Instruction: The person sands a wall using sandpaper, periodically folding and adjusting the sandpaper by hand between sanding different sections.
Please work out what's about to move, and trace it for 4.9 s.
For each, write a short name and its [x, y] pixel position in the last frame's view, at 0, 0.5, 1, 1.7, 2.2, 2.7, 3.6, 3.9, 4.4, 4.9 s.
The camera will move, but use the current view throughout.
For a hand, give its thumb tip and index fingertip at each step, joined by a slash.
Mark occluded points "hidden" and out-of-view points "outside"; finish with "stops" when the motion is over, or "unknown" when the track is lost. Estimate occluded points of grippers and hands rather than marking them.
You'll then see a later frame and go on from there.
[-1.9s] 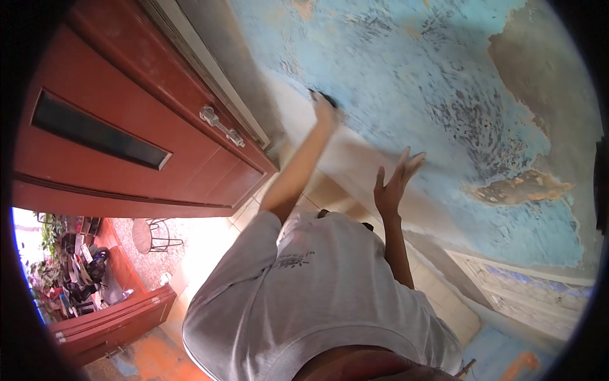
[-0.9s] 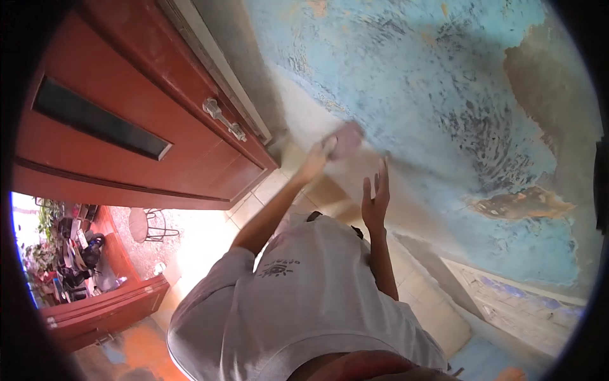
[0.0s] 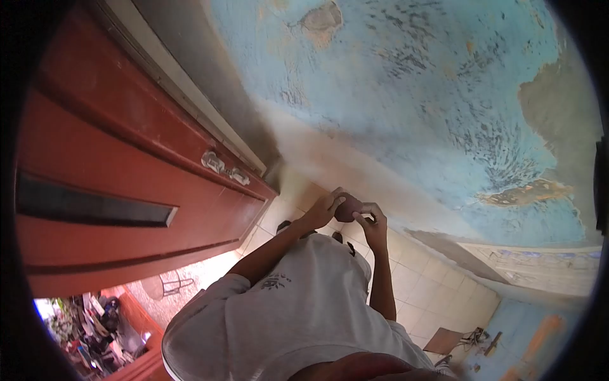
folded sandpaper sheet: [347, 207] [303, 185] [292, 193] [406, 126] outside outside outside outside outside [370, 29]
left hand: [342, 197]/[346, 192] [298, 175]/[300, 173] [289, 181]/[292, 178] [267, 73]/[265, 51] [271, 79]/[265, 52] [274, 81]/[266, 52] [273, 83]/[267, 54] stops
right hand: [354, 213]/[358, 211] [301, 196]/[302, 196] [282, 197]/[289, 190] [406, 146]/[408, 97] [446, 26]/outside [431, 20]/outside [434, 8]/outside [440, 10]/outside [450, 1]/outside [368, 52]/[339, 25]

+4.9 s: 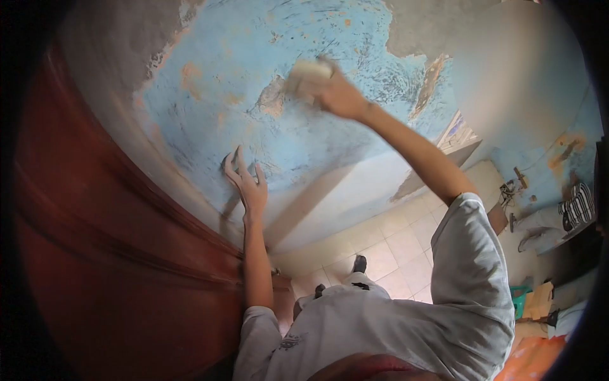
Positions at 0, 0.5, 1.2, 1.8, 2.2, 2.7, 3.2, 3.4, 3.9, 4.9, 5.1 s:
folded sandpaper sheet: [309, 78] [313, 209] [338, 249] [308, 256] [302, 264] [335, 224] [346, 222] [349, 214] [257, 132] [252, 126] [306, 128]
left hand: [256, 166]/[241, 147] [295, 209]/[301, 204] [326, 255]/[324, 248] [313, 261]/[306, 252] [304, 267]/[292, 256] [336, 226]/[335, 229] [347, 222]/[346, 227] [350, 214]/[348, 218] [267, 128]/[245, 129] [267, 114]/[240, 125] [316, 119]/[290, 123]
right hand: [315, 92]/[291, 87] [314, 211]/[311, 203] [341, 241]/[340, 234] [320, 239]/[322, 240] [307, 256]/[310, 253] [339, 219]/[342, 217] [351, 212]/[355, 208] [362, 203]/[358, 202] [374, 136]/[367, 130] [386, 138]/[381, 121] [386, 141]/[380, 122]

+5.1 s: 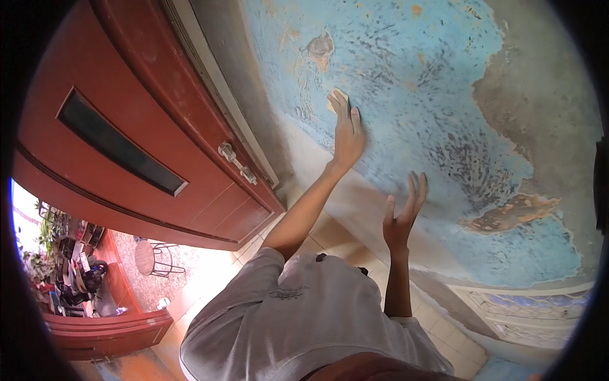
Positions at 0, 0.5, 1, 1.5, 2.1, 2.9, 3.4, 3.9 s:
folded sandpaper sheet: [338, 103] [329, 105] [328, 113] [331, 127] [341, 169] [363, 232] [324, 220] [282, 197]
left hand: [352, 104]/[331, 87] [339, 104]/[319, 91] [338, 114]/[323, 102] [332, 120]/[321, 110] [344, 174]/[348, 165] [361, 225]/[370, 218] [321, 211]/[327, 216] [273, 179]/[286, 177]
right hand: [393, 197]/[411, 176] [382, 196]/[405, 173] [375, 190]/[401, 168] [374, 193]/[399, 170] [369, 207]/[386, 186] [353, 241]/[366, 229] [318, 219]/[324, 215] [281, 194]/[286, 189]

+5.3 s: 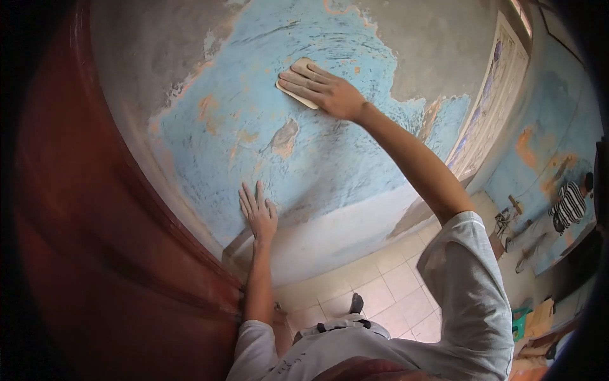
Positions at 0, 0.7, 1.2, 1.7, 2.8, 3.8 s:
folded sandpaper sheet: [301, 82] [296, 104] [322, 49] [289, 96] [306, 93] [333, 175]
left hand: [268, 200]/[259, 181] [270, 196]/[257, 179] [268, 195]/[253, 178] [268, 195]/[255, 179] [269, 193]/[254, 176] [315, 227]/[305, 219]
right hand: [317, 85]/[294, 71] [306, 112]/[282, 98] [313, 84]/[285, 63] [301, 107]/[274, 98] [306, 111]/[290, 92] [337, 188]/[326, 175]

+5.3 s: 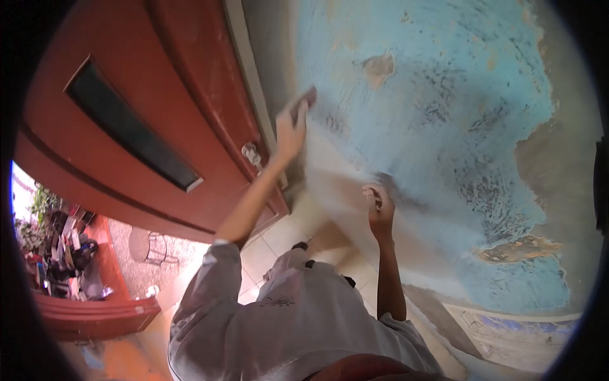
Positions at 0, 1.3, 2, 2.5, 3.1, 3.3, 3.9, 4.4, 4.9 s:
folded sandpaper sheet: [304, 103] outside [349, 102] [379, 135] [400, 201] [362, 157] [324, 114] [327, 123] [321, 106]
left hand: [305, 102]/[309, 90] [339, 3]/outside [364, 109]/[350, 89] [393, 135]/[374, 118] [404, 199]/[390, 184] [366, 153]/[355, 144] [333, 113]/[324, 106] [330, 121]/[316, 112] [326, 103]/[316, 98]
right hand: [369, 191]/[367, 188] [371, 134]/[411, 130] [401, 175]/[431, 164] [445, 235]/[473, 228] [432, 253]/[459, 241] [432, 249]/[460, 235] [391, 190]/[420, 174] [388, 182]/[420, 174] [389, 189]/[418, 178]

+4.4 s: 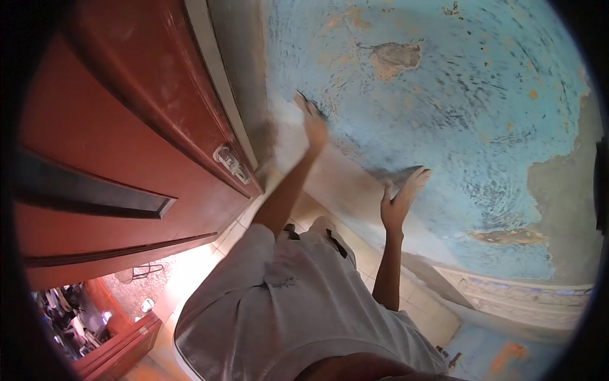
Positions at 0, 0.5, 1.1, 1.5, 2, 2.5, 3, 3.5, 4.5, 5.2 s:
folded sandpaper sheet: [307, 106] [299, 87] [301, 85] [351, 222] [392, 256] [409, 286] [397, 289] [394, 277] [505, 220] [533, 212]
left hand: [312, 104]/[294, 94] [306, 84]/[292, 78] [313, 90]/[296, 76] [345, 217]/[347, 213] [388, 262]/[390, 250] [412, 288]/[412, 279] [396, 285]/[395, 273] [394, 276]/[394, 269] [501, 227]/[513, 215] [529, 218]/[543, 204]
right hand: [390, 177]/[424, 167] [389, 181]/[419, 169] [399, 203]/[425, 188] [364, 225]/[373, 209] [396, 263]/[395, 263] [412, 286]/[410, 283] [413, 287]/[413, 279] [401, 278]/[401, 273] [477, 244]/[495, 239] [481, 254]/[502, 250]

